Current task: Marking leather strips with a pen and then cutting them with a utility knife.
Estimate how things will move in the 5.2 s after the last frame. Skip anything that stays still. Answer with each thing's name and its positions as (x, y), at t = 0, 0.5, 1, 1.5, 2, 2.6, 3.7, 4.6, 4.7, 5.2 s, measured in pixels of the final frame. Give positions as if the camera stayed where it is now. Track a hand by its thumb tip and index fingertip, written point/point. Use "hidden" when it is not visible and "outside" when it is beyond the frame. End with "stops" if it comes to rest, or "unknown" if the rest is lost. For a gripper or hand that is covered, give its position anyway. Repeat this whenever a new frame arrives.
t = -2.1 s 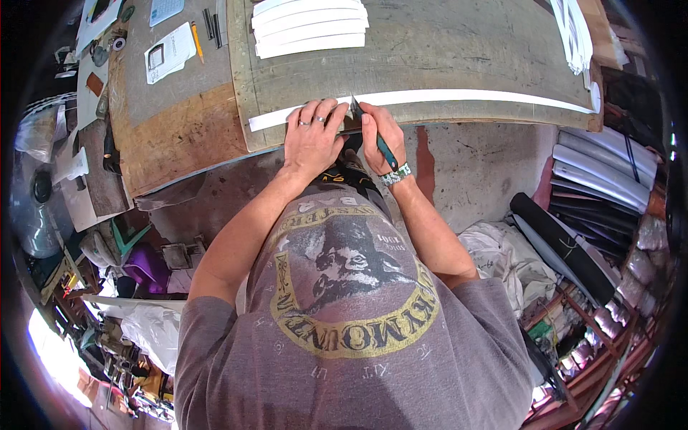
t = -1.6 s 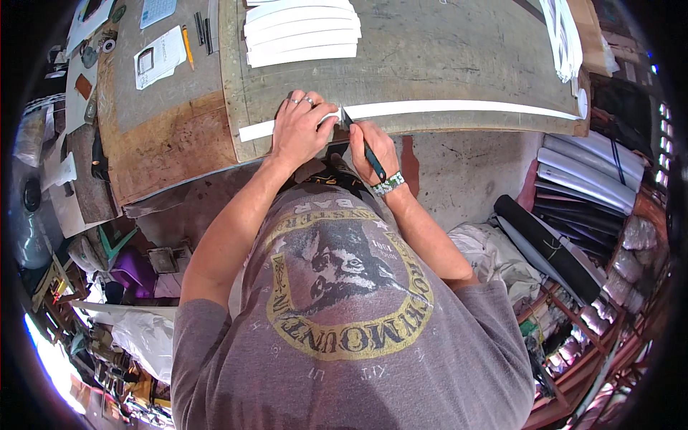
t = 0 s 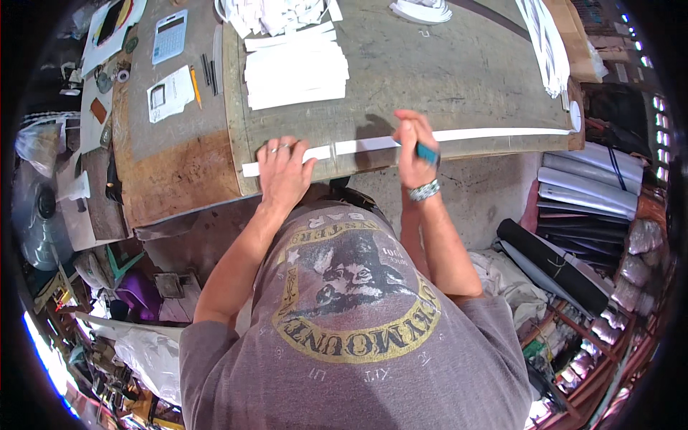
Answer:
teal utility knife: (425, 152) (416, 78) (387, 62) (378, 66) (390, 69) stops
long white leather strip: (462, 133) (462, 133) (462, 133) (462, 133) (462, 133) (462, 133) (464, 133) (471, 133) (464, 134) (421, 129)
short white leather piece: (286, 162) (272, 89) (274, 57) (246, 72) (277, 47) (281, 45) (290, 34) stops
left hand: (312, 160)/(308, 146) (293, 91)/(294, 76) (244, 84)/(226, 75) (211, 79)/(212, 70) (241, 58)/(240, 48) (245, 53)/(238, 41) (362, 159)/(363, 141) (365, 177)/(373, 152) (357, 184)/(364, 158) (325, 182)/(324, 156)
right hand: (401, 124)/(394, 126) (409, 89)/(418, 82) (388, 78)/(389, 66) (358, 77)/(361, 64) (314, 50)/(314, 40) (331, 56)/(321, 29) outside (417, 145)/(419, 135) (409, 149)/(411, 139) (377, 143)/(375, 133)

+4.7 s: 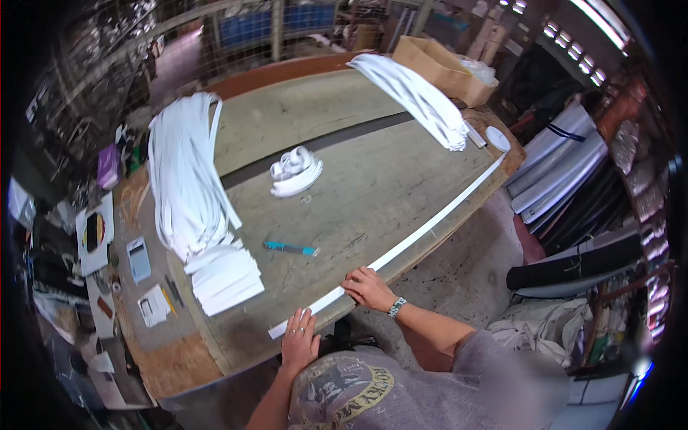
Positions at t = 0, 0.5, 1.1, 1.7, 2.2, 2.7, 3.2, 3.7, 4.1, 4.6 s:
teal utility knife: (290, 248) (290, 248) (290, 248) (290, 236) (288, 259) (288, 259) (288, 259) (289, 246) (303, 274) (296, 336)
long white leather strip: (400, 248) (357, 269) (351, 273) (340, 279) stops
left hand: (318, 337)/(314, 316) (290, 345)/(279, 326) (275, 353)/(259, 334) (265, 354)/(253, 337) (268, 356)/(251, 337) (280, 346)/(266, 331) (277, 324)/(274, 318) stops
right hand: (348, 293)/(345, 285) (315, 302)/(309, 296) (306, 307)/(299, 300) (305, 245)/(303, 232) (289, 311)/(284, 303) (292, 317)/(285, 313) (291, 314)/(286, 310) (300, 244)/(301, 236) (292, 263)/(296, 262) (293, 323)/(292, 320)

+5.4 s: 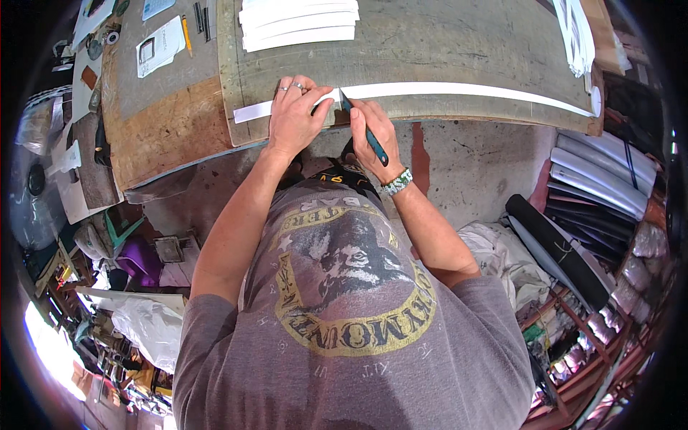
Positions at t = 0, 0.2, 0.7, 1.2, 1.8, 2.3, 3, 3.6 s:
teal utility knife: (367, 130) (362, 128) (360, 128) (358, 132) (419, 44) stops
long white leather strip: (419, 88) (418, 90) (421, 92) (481, 93) stops
short white leather piece: hidden hidden hidden (281, 106) (279, 107) (312, 40) (293, 5) (294, 1)
left hand: (329, 101)/(329, 91) (329, 103)/(329, 92) (332, 104)/(332, 94) (333, 104)/(332, 96) (316, 109)/(303, 96) (324, 47)/(327, 35) (252, 22)/(242, 28) (256, 28)/(240, 20)
right hand: (353, 113)/(352, 104) (351, 112)/(350, 106) (351, 111)/(350, 104) (351, 116)/(350, 107) (409, 50)/(427, 58) (350, 53)/(353, 47) (335, 8)/(350, 16) (396, 86)/(399, 76)

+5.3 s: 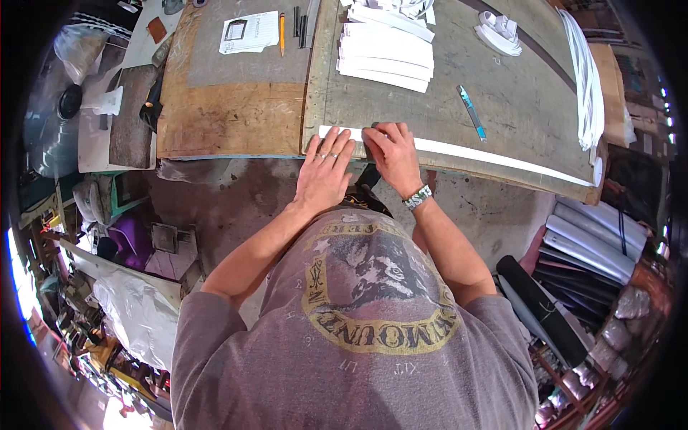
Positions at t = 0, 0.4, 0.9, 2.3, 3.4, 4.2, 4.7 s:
teal utility knife: (472, 113) (472, 113) (472, 113) (472, 113) (469, 125) (416, 177) (417, 177)
left hand: (349, 177)/(354, 144) (341, 174)/(344, 141) (335, 171)/(339, 142) (386, 143)/(388, 136) stops
right hand: (371, 143)/(369, 133) (362, 140)/(360, 128) (394, 147)/(393, 135) (421, 145)/(415, 130) (466, 106)/(456, 117) (409, 160)/(408, 150) (408, 160)/(408, 150)

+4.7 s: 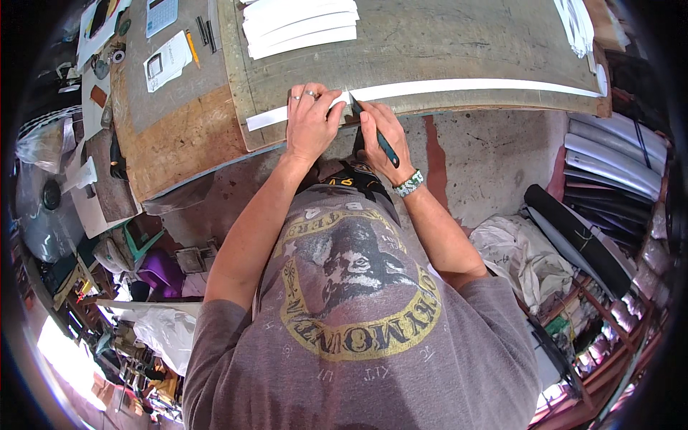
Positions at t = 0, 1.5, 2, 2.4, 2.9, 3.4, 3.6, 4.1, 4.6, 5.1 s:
teal utility knife: (377, 132) (374, 135) (385, 124) (422, 42) (434, 37) (434, 37) (434, 37) (413, 27) (405, 2) (417, 7)
long white leather strip: (428, 86) (432, 93) (489, 86) (489, 86) (489, 86) (489, 86) (489, 86) (489, 86) (497, 87) (486, 82)
short white leather piece: hidden hidden (295, 111) (298, 114) (314, 59) (292, 11) (295, 10) (292, 6) stops
left hand: (341, 105)/(338, 94) (346, 108)/(346, 99) (343, 108)/(342, 97) (329, 112)/(322, 101) (326, 63)/(318, 55) (246, 38)/(236, 42) (252, 37)/(244, 41) (242, 43)/(237, 37) (388, 99)/(386, 83) (377, 97)/(374, 88)
right hand: (363, 117)/(362, 106) (363, 117)/(361, 108) (370, 103)/(365, 97) (417, 52)/(436, 58) (352, 55)/(358, 53) (339, 7)/(348, 17) (341, 9)/(351, 20) (414, 40)/(416, 34) (417, 23)/(416, 12) (416, 90)/(413, 79)

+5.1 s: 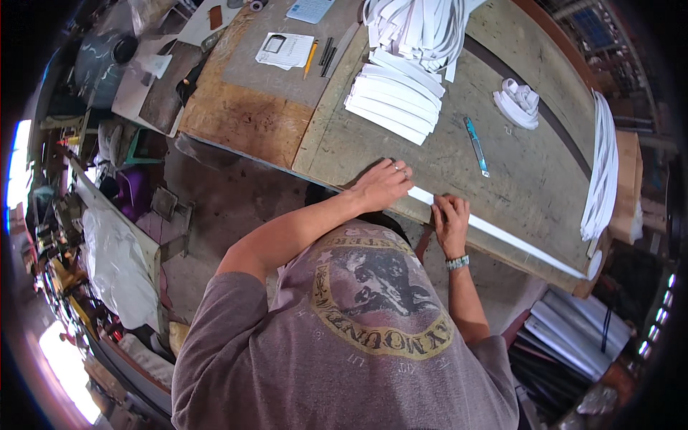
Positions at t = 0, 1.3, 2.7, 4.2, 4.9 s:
teal utility knife: (476, 146) (476, 146) (476, 146) (452, 199) (389, 220)
long white leather strip: (489, 229) (440, 207) (451, 211) (432, 204) (446, 208)
left hand: (404, 195)/(407, 187) (339, 199)/(353, 171) (366, 207)/(378, 181) (361, 203)/(376, 182) (361, 200)/(380, 180)
right hand: (435, 207)/(438, 198) (377, 186)/(378, 175) (392, 204)/(389, 185) (450, 178)/(439, 190) (391, 202)/(392, 192)

